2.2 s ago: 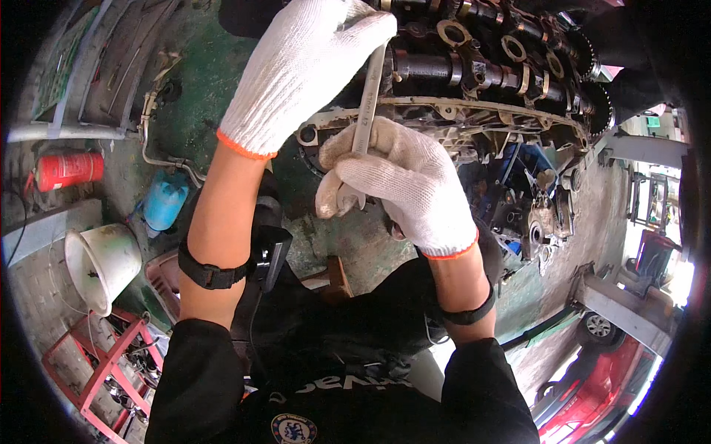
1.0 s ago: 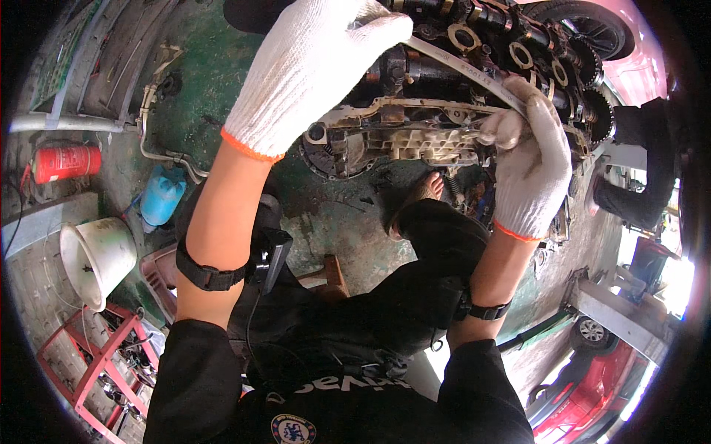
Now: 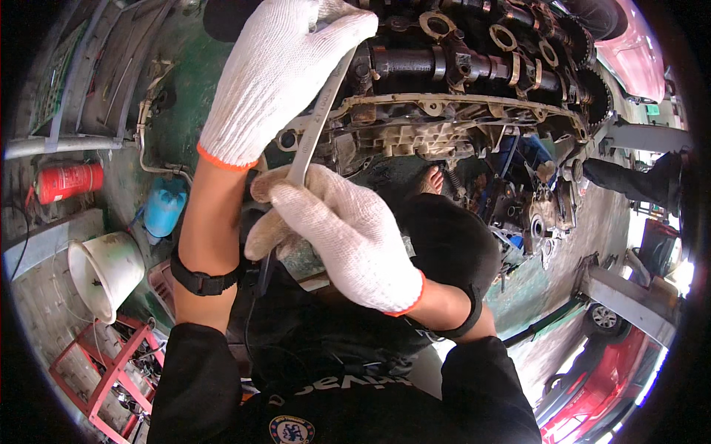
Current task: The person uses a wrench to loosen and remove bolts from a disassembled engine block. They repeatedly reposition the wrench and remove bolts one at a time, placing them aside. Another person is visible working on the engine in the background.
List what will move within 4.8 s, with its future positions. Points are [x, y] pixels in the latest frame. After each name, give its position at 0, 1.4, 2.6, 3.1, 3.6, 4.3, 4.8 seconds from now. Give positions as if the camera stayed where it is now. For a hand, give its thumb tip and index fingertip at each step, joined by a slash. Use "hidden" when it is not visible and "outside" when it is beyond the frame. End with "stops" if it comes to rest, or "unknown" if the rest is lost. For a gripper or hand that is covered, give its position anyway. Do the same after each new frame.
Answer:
silver combination wrench: [314, 128] [439, 56] [330, 118] [396, 90] [428, 79] [362, 118] [359, 99]
left hand: [364, 26]/[347, 24] [352, 21]/[339, 19] [362, 24]/[348, 22] [360, 17]/[344, 33] [374, 22]/[349, 22] [377, 19]/[357, 32] [351, 8]/[334, 24]
right hand: [281, 188]/[261, 190] [519, 86]/[482, 60] [305, 164]/[287, 160] [416, 120]/[398, 114] [470, 97]/[446, 88] [355, 174]/[334, 163] [359, 158]/[342, 152]

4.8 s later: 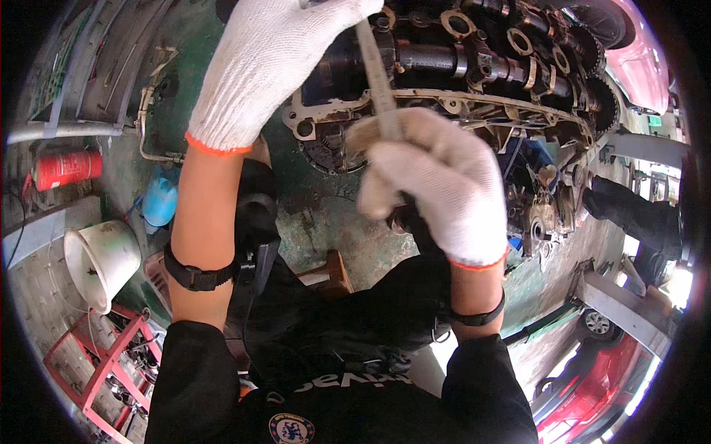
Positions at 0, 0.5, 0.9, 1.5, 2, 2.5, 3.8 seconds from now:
silver combination wrench: [381, 91] [451, 74] [367, 115] [348, 111] [317, 106] [332, 109] [462, 55]
left hand: outside/[356, 14] [403, 13]/[374, 31] [391, 16]/[367, 30] [391, 18]/[371, 13] [385, 22]/[369, 15] [399, 20]/[384, 29] [392, 13]/[367, 36]
right hand: [380, 150]/[360, 143] [501, 102]/[473, 86] [347, 164]/[323, 160] [321, 166]/[305, 160] [279, 143]/[259, 145] [292, 150]/[277, 149] [533, 83]/[503, 63]

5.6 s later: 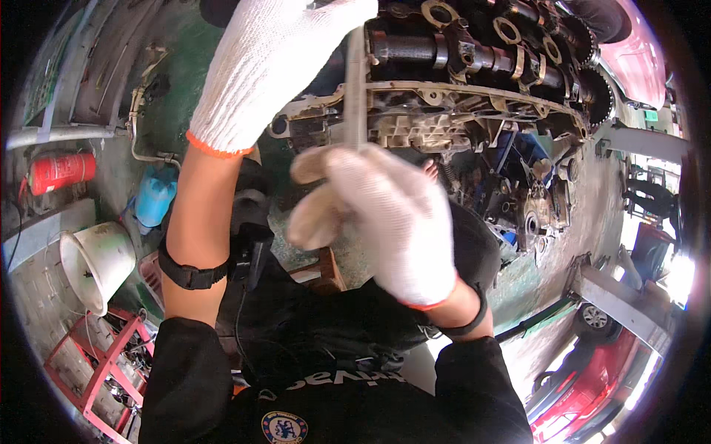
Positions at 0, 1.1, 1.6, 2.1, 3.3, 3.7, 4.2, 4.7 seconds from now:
silver combination wrench: [355, 105] [441, 59] [445, 64] [323, 106] [388, 95] [317, 101] [420, 63] [440, 57]
left hand: outside/[365, 8] outside/[347, 6] [387, 0]/[352, 13] outside/[356, 24] [381, 5]/[356, 19] outside/[354, 5] [365, 6]/[339, 16] outside/[344, 18]
right hand: [351, 146]/[309, 172] [507, 93]/[474, 77] [519, 101]/[486, 88] [291, 173]/[278, 155] [402, 127]/[377, 132] [293, 176]/[289, 154] [458, 92]/[437, 78] [506, 82]/[474, 66]

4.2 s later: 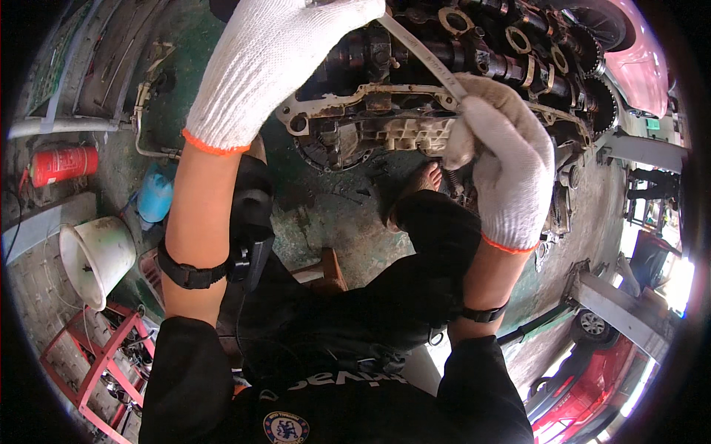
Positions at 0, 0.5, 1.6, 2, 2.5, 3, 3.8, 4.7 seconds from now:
silver combination wrench: [438, 69] [457, 64] [443, 79] [343, 103] [394, 94] [439, 69] [439, 78] [336, 97]
left hand: [388, 10]/[359, 18] [398, 4]/[365, 21] [386, 12]/[367, 27] [382, 14]/[365, 28] outside/[362, 24] outside/[368, 11] [383, 10]/[358, 23] [393, 2]/[374, 11]
right hand: [473, 99]/[452, 84] [517, 90]/[487, 74] [494, 117]/[461, 109] [321, 152]/[301, 152] [410, 124]/[379, 131] [468, 101]/[437, 107] [474, 112]/[440, 116] [307, 161]/[294, 157]

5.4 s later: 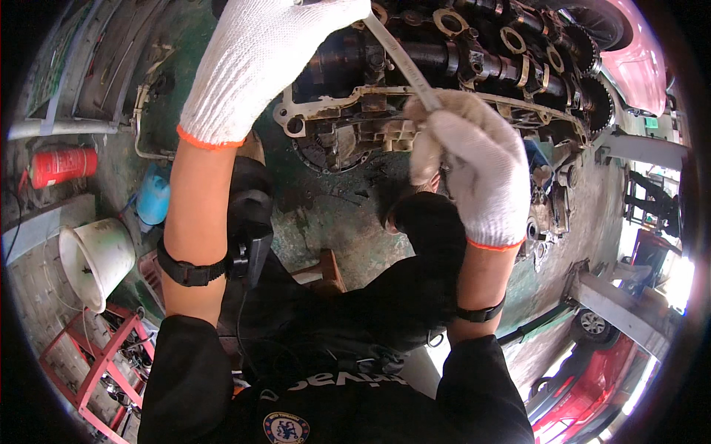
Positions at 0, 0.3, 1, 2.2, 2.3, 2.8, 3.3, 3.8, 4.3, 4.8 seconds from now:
silver combination wrench: [413, 75] [450, 71] [398, 88] [398, 85] [415, 86] [459, 61] [447, 77] [338, 98] [351, 95] [440, 68]
left hand: [384, 6]/[366, 7] [385, 21]/[368, 20] [391, 12]/[368, 20] outside [356, 7]/[344, 10] [379, 16]/[356, 20] [390, 17]/[372, 24] [385, 15]/[375, 12] [384, 5]/outside [379, 9]/[362, 2]
right hand: [443, 113]/[414, 108] [504, 101]/[473, 86] [411, 154]/[388, 131] [416, 167]/[393, 145] [463, 156]/[442, 135] [557, 121]/[515, 74] [530, 115]/[483, 109] [291, 187]/[283, 163] [321, 185]/[312, 161] [490, 120]/[471, 94]

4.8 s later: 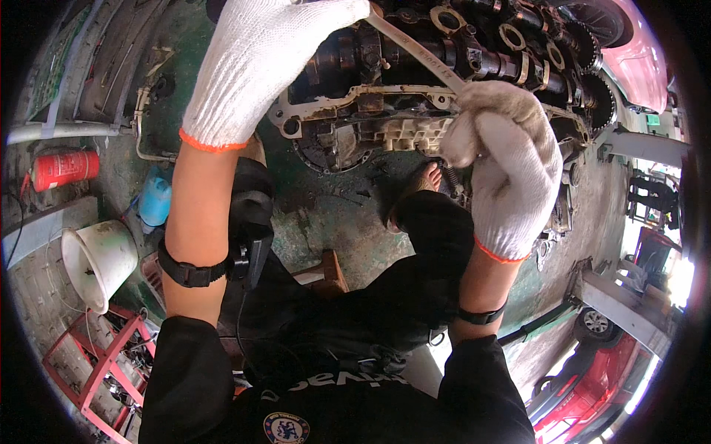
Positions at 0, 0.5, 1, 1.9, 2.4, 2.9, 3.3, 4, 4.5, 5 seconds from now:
silver combination wrench: [437, 67] [452, 60] [327, 96] [427, 64] [441, 58] [451, 56] [436, 67] [343, 105] [398, 82] [448, 74]
left hand: [373, 7]/[357, 1] [382, 19]/[367, 17] [385, 12]/[373, 8] [369, 4]/outside [374, 9]/outside [392, 12]/[378, 3] [389, 18]/[376, 11] [389, 13]/outside outside [402, 12]/[377, 5]
right hand: [488, 119]/[469, 92] [524, 95]/[492, 72] [294, 170]/[279, 151] [488, 122]/[461, 104] [501, 107]/[477, 82] [528, 96]/[498, 73] [503, 103]/[470, 82] [292, 184]/[273, 143] [399, 146]/[401, 59] [501, 112]/[476, 84]

